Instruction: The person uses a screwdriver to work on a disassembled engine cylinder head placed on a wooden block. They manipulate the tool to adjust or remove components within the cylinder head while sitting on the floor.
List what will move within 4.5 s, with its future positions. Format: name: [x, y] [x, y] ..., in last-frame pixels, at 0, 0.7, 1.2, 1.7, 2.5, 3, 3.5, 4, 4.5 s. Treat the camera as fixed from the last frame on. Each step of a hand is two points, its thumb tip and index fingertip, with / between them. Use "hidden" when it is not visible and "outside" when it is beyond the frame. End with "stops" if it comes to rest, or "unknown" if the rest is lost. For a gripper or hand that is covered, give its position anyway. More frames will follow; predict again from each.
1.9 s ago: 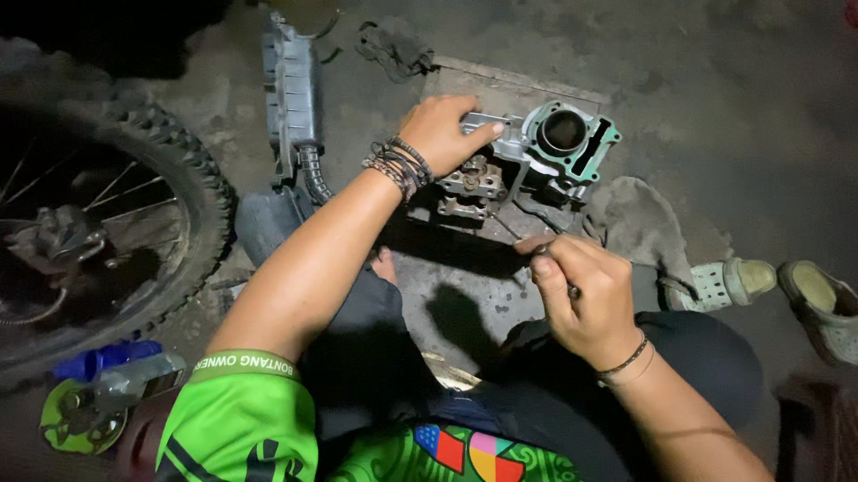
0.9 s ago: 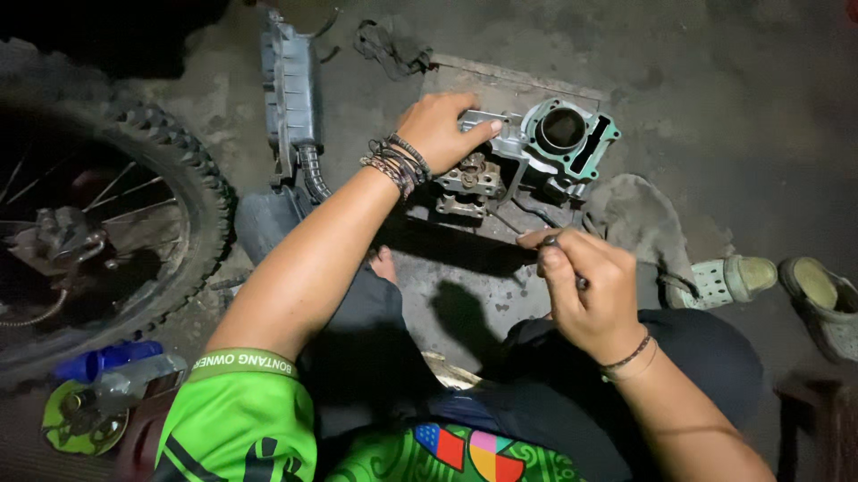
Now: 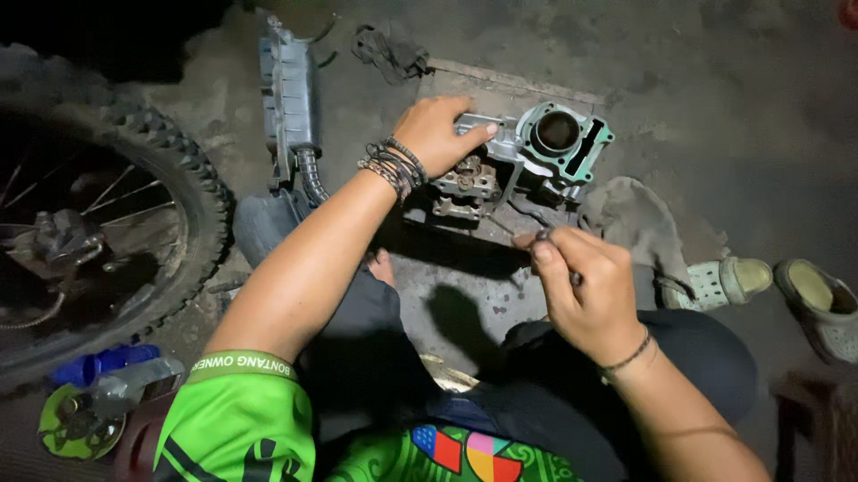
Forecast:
left hand: [493, 128]/[476, 119] [494, 128]/[475, 111] [493, 127]/[475, 115] [495, 128]/[475, 115] [495, 128]/[475, 111] [493, 127]/[472, 101] [495, 126]/[473, 109] [494, 127]/[475, 110] [494, 128]/[472, 123]
right hand: [540, 237]/[534, 270] [540, 240]/[547, 277] [539, 244]/[530, 267] [542, 247]/[518, 247] [533, 254]/[522, 265] [559, 252]/[530, 268] [567, 233]/[535, 251] [567, 239]/[530, 242] [549, 254]/[528, 262]

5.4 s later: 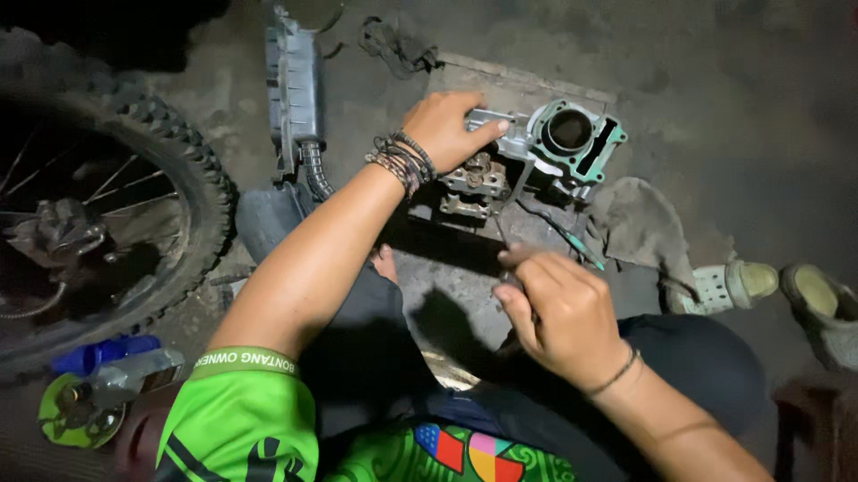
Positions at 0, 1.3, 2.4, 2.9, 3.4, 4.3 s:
T-handle metal screwdriver: [508, 252] [527, 242] [517, 222] [515, 228] [537, 224] [528, 226]
left hand: [506, 123]/[486, 108] [507, 130]/[489, 116] [506, 126]/[486, 108] [507, 124]/[486, 105] [509, 125]/[479, 132] [508, 122]/[478, 126]
right hand: [500, 287]/[512, 281] [553, 254]/[536, 278] [521, 214]/[557, 255] [521, 228]/[557, 266] [570, 211]/[568, 257] [551, 211]/[578, 260]

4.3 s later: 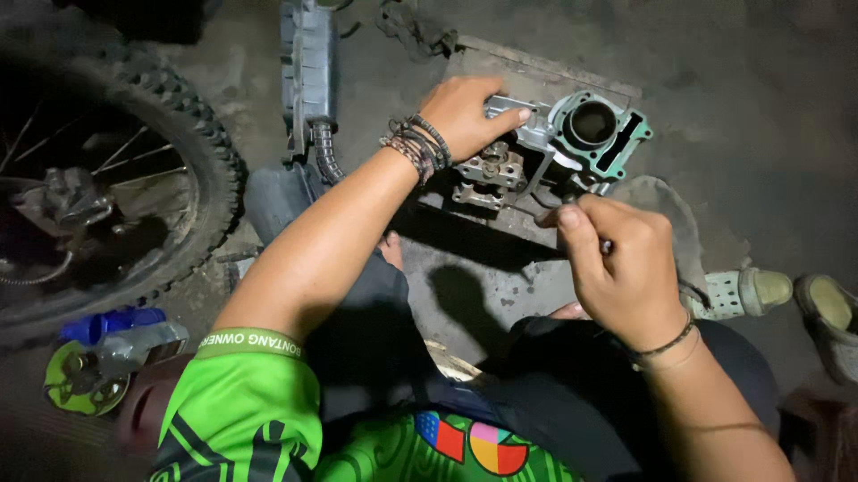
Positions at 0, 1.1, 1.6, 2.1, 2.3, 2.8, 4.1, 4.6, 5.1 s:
right hand: [570, 205]/[595, 257] [553, 220]/[578, 267] [551, 224]/[563, 260] [554, 223]/[578, 263] [598, 209]/[568, 241] [568, 212]/[548, 235] [560, 221]/[564, 259] [577, 214]/[589, 272] [587, 216]/[577, 261]

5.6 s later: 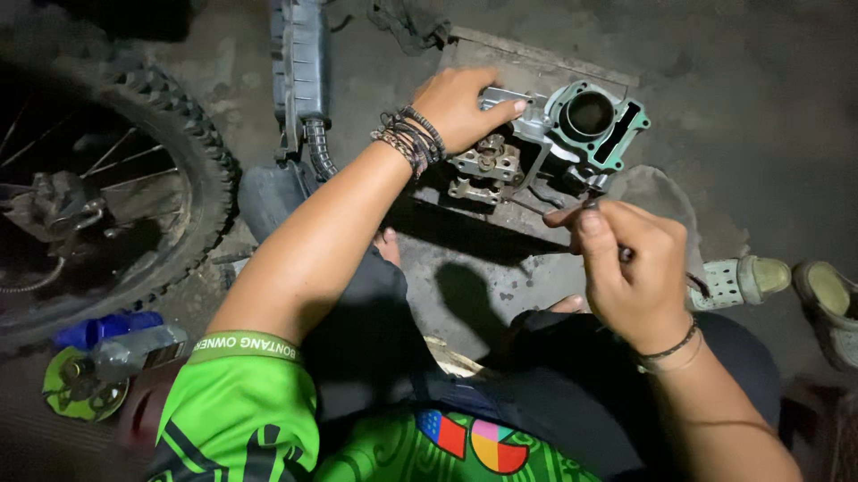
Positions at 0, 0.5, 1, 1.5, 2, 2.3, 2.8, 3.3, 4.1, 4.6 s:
T-handle metal screwdriver: [555, 218] [541, 220] [538, 218] [537, 219] [541, 220] [541, 219] [543, 218] [560, 215] [549, 220] [545, 220]
left hand: [523, 103]/[493, 104] [523, 104]/[500, 95] [522, 103]/[497, 96] [521, 103]/[497, 89] [523, 104]/[500, 90] [520, 104]/[499, 85] [521, 105]/[497, 86] [519, 105]/[499, 77] [519, 104]/[498, 83] [519, 105]/[499, 87]
right hand: [589, 210]/[568, 248] [565, 221]/[565, 256] [559, 222]/[564, 260] [556, 225]/[568, 270] [567, 222]/[580, 270] [564, 222]/[573, 265] [566, 220]/[582, 264] [595, 207]/[557, 219] [577, 219]/[602, 270] [570, 224]/[588, 273]

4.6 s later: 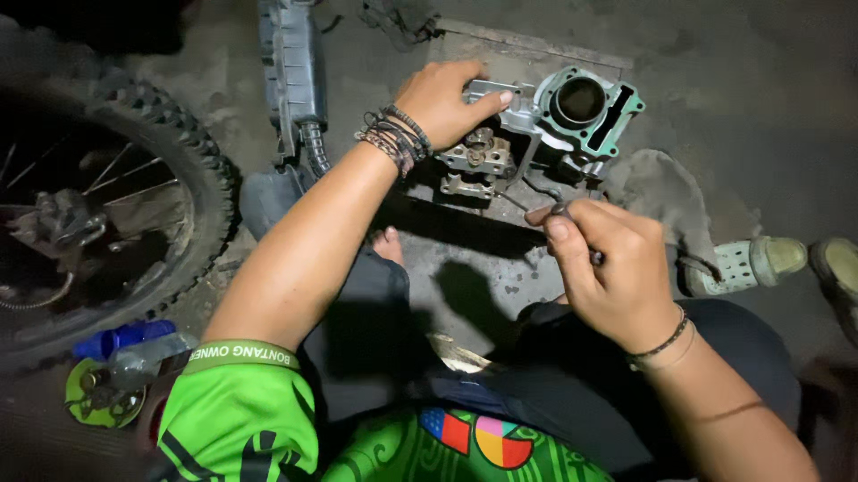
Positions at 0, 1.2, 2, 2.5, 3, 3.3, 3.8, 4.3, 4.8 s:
T-handle metal screwdriver: [532, 214] [543, 213] [536, 213] [539, 215] [543, 212] [544, 207] [545, 209] [590, 184] [610, 172]
right hand: [558, 217]/[580, 266] [574, 201]/[578, 261] [557, 208]/[578, 262] [559, 215]/[580, 263] [563, 207]/[551, 237] [561, 203]/[581, 255] [565, 205]/[553, 237] [632, 155]/[601, 172] [662, 119]/[627, 159]

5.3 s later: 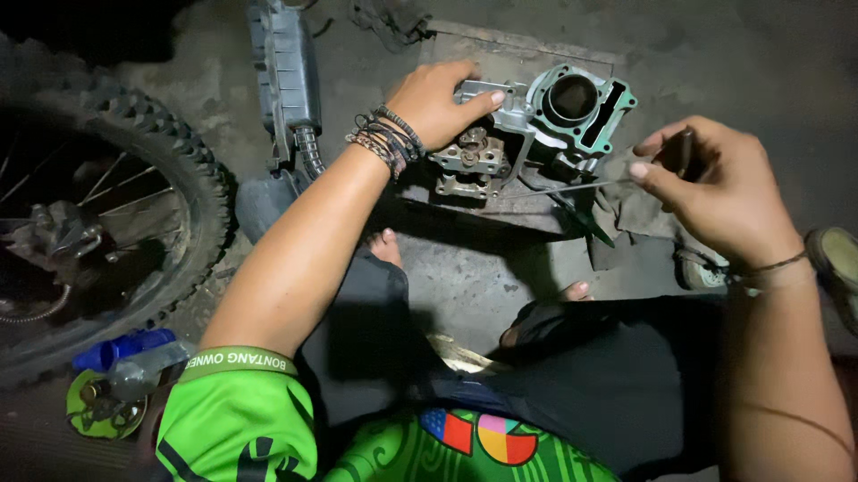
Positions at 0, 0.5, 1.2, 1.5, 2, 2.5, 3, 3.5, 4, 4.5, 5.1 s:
T-handle metal screwdriver: [606, 182] [584, 173] [583, 174] [576, 169] [571, 159] [574, 170] [556, 130] [547, 130] [547, 124] [544, 126] [557, 124]
right hand: [632, 166]/[643, 156] [614, 158]/[648, 162] [601, 171]/[646, 170] [602, 161]/[651, 153] [595, 134]/[646, 134] [609, 152]/[628, 139] [590, 38]/[605, 64] [575, 31]/[591, 60] [568, 29]/[589, 50] [569, 27]/[588, 44] [575, 26]/[591, 51]

